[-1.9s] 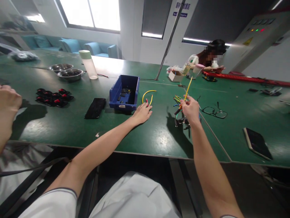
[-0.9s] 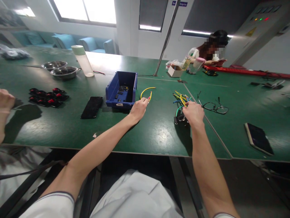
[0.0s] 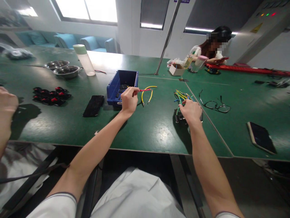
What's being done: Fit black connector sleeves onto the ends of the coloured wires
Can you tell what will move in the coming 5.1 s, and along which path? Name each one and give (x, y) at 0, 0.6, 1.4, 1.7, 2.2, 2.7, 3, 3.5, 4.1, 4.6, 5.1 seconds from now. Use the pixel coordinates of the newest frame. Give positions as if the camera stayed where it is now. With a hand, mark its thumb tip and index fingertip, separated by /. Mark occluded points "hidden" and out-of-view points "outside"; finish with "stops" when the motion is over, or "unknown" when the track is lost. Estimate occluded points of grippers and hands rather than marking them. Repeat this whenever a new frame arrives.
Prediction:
red wire: (143, 90) (147, 90) (156, 99) (156, 100) (158, 100) (158, 99) (158, 100) (158, 100) (159, 99) stops
black connector sleeve: hidden hidden hidden hidden hidden hidden hidden hidden (128, 90) (128, 87) (138, 92)
left hand: (136, 92)/(140, 92) (139, 89)/(136, 92) (146, 103)/(149, 101) (144, 102)/(149, 101) (126, 89)/(128, 87) (128, 100)/(128, 96) (126, 101)/(129, 99) (129, 97)/(128, 98) (132, 92)/(130, 90) (132, 88)/(131, 84) (143, 92)/(141, 90)
right hand: (180, 105)/(183, 104) (154, 95)/(152, 93) (156, 96)/(155, 99) (156, 96)/(154, 100) (157, 96)/(155, 100) (157, 95)/(155, 100) (157, 96)/(155, 100) (157, 95)/(156, 100) (158, 94)/(157, 99) (159, 94)/(158, 99) (161, 93)/(160, 98)

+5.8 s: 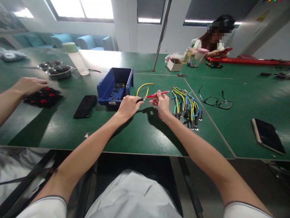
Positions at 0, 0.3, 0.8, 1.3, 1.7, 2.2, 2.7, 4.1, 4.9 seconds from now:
right hand: (159, 88)/(155, 95) (156, 90)/(154, 96) (159, 90)/(157, 94) (150, 93)/(154, 95) (150, 94)/(154, 95) (148, 94)/(153, 96) stops

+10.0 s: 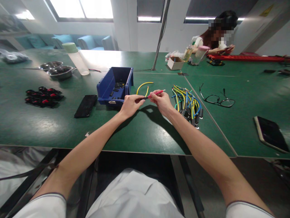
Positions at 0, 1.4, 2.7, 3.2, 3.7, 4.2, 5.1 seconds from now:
black connector sleeve: (143, 99) (144, 97) (144, 98) (145, 98) (146, 97) (146, 97) (150, 95)
left hand: (145, 101)/(146, 98) (145, 101)/(146, 96) (145, 101)/(146, 97) (146, 101)/(146, 97) (146, 100)/(145, 96) (146, 100)/(145, 95) (123, 90)/(123, 86)
right hand: (150, 93)/(152, 95) (151, 92)/(153, 94) (151, 92)/(152, 94) (150, 93)/(152, 94) (151, 91)/(152, 94) (151, 90)/(153, 92) (155, 88)/(157, 87)

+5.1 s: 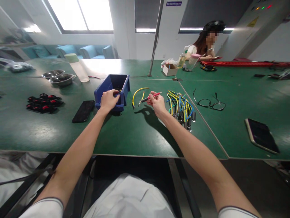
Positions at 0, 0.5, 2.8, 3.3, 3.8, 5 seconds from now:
red wire: (152, 97) (151, 97) (146, 101) (145, 100) (173, 91) (181, 97)
black connector sleeve: (145, 100) (144, 101) (143, 107) (142, 107) hidden hidden
left hand: (119, 96)/(119, 92) (118, 102)/(121, 101) (118, 105)/(118, 105) (114, 106)/(117, 107) (115, 104)/(121, 104) (120, 100)/(123, 99)
right hand: (149, 94)/(150, 93) (148, 93)/(154, 88) (141, 101)/(151, 90) (140, 101)/(151, 90) (170, 93)/(179, 82) (176, 96)/(182, 92)

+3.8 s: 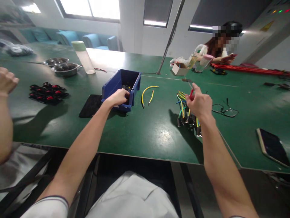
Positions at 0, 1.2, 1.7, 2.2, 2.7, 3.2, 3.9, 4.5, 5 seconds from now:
red wire: (192, 93) (197, 100) (196, 104) (195, 108) stops
short yellow wire: (152, 97) (152, 97) (152, 97) (152, 97) (152, 97) (152, 97) (153, 96) (155, 96) (162, 89)
left hand: (126, 101)/(131, 101) (132, 97)/(133, 96) (131, 94)/(133, 94) (130, 96)/(133, 96) (129, 96)/(134, 94) (128, 96)/(134, 93) (128, 97)/(133, 94) (131, 93)/(132, 90) (130, 90)/(129, 89)
right hand: (186, 95)/(197, 83) (191, 98)/(198, 94) (180, 97)/(182, 96) (166, 107)/(168, 106) (159, 110)/(163, 111) (156, 105)/(161, 109) (153, 101)/(154, 97) (156, 99)/(157, 95) (161, 92)/(163, 92)

